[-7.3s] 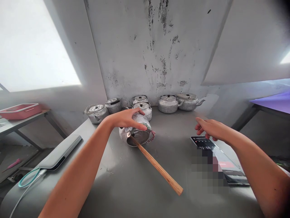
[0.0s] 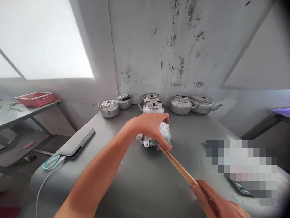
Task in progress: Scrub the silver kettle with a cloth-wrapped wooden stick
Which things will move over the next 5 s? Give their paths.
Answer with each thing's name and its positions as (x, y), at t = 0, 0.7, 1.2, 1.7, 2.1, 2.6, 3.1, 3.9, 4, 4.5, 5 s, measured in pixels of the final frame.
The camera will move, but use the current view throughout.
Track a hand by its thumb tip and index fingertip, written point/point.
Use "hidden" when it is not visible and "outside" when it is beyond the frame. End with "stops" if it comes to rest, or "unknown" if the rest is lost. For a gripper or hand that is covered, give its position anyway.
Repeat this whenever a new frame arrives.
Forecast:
silver kettle with cord-wrapped handle: (155, 133) (155, 133) (155, 132) (152, 126) (154, 127) (155, 128) (154, 127) (154, 127) (155, 127) (154, 127) (153, 127)
wooden stick: hidden hidden (172, 176) (170, 167) (168, 167) (168, 170) (166, 167) (167, 166) stops
left hand: (172, 152)/(169, 125) (174, 153)/(167, 125) (173, 148)/(168, 125) (168, 139)/(164, 115) (170, 140)/(165, 118) (172, 142)/(166, 121) (171, 139)/(165, 118) (169, 140)/(167, 120) (170, 140)/(167, 119) (168, 138)/(165, 117) (168, 136)/(164, 117)

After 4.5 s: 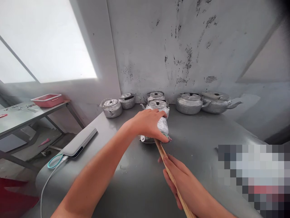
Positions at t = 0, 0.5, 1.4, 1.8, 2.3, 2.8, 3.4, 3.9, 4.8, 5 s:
left hand: (170, 141)/(168, 118) (169, 139)/(166, 117) (167, 134)/(163, 114) (167, 134)/(163, 114) (173, 140)/(167, 117) (172, 139)/(166, 117) (173, 141)/(167, 118) (176, 147)/(170, 120) (172, 143)/(171, 119) (171, 142)/(170, 118)

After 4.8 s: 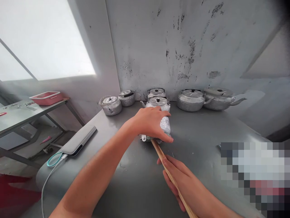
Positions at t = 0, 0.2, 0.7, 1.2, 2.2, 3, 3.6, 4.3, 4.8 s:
silver kettle with cord-wrapped handle: (156, 127) (155, 126) (156, 127) (155, 126) (155, 126) (153, 126) (146, 126) stops
left hand: (173, 142)/(172, 116) (173, 140)/(171, 115) (175, 139)/(170, 115) (174, 138)/(169, 114) (173, 137)/(168, 113) (167, 142)/(168, 115) (156, 143)/(156, 116) (157, 147)/(156, 116) (158, 145)/(155, 117)
right hand: (162, 157)/(158, 164) (163, 158)/(159, 165) (164, 160)/(161, 168) (165, 157)/(161, 164) (165, 154)/(161, 159) (163, 156)/(157, 160) (162, 159)/(157, 163) (160, 159)/(155, 163) (161, 159)/(156, 166)

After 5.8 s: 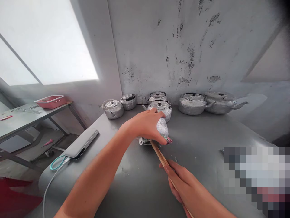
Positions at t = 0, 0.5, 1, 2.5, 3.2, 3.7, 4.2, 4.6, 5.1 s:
wooden stick: (170, 176) (170, 177) (168, 177) (168, 176) (168, 177) (171, 176) (178, 173) (186, 170) (188, 172)
left hand: (167, 145)/(166, 120) (164, 151)/(161, 120) (164, 150)/(161, 119) (165, 146)/(160, 120) (165, 147)/(160, 120) (170, 140)/(163, 118) (172, 137)/(164, 118) (164, 138)/(161, 113) (166, 133)/(161, 114)
right hand: (165, 164)/(164, 179) (164, 163)/(161, 178) (163, 162)/(158, 174) (163, 162)/(158, 169) (162, 163)/(156, 170) (164, 163)/(162, 175) (169, 157)/(170, 173) (170, 152)/(178, 170) (173, 152)/(179, 169)

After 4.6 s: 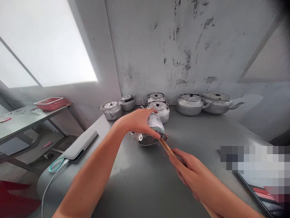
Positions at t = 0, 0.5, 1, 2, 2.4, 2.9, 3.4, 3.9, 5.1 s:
silver kettle with cord-wrapped handle: (148, 128) (146, 132) (150, 131) (155, 130) (158, 128) (156, 129) (155, 130) (154, 131) (160, 130)
wooden stick: (182, 170) (184, 172) (184, 172) (192, 172) (193, 174) (186, 176) (185, 178) (183, 182) (191, 182)
left hand: (161, 138)/(159, 113) (163, 133)/(158, 114) (159, 101)/(148, 115) (168, 136)/(156, 114) (169, 141)/(158, 114) (164, 144)/(154, 118) (162, 147)/(157, 115) (156, 147)/(157, 117) (172, 148)/(170, 116)
right hand: (168, 153)/(175, 170) (170, 152)/(176, 169) (168, 155)/(176, 170) (174, 155)/(185, 172) (176, 156)/(181, 170) (174, 160)/(184, 179) (173, 160)/(179, 178) (170, 161)/(175, 180) (177, 158)/(175, 169)

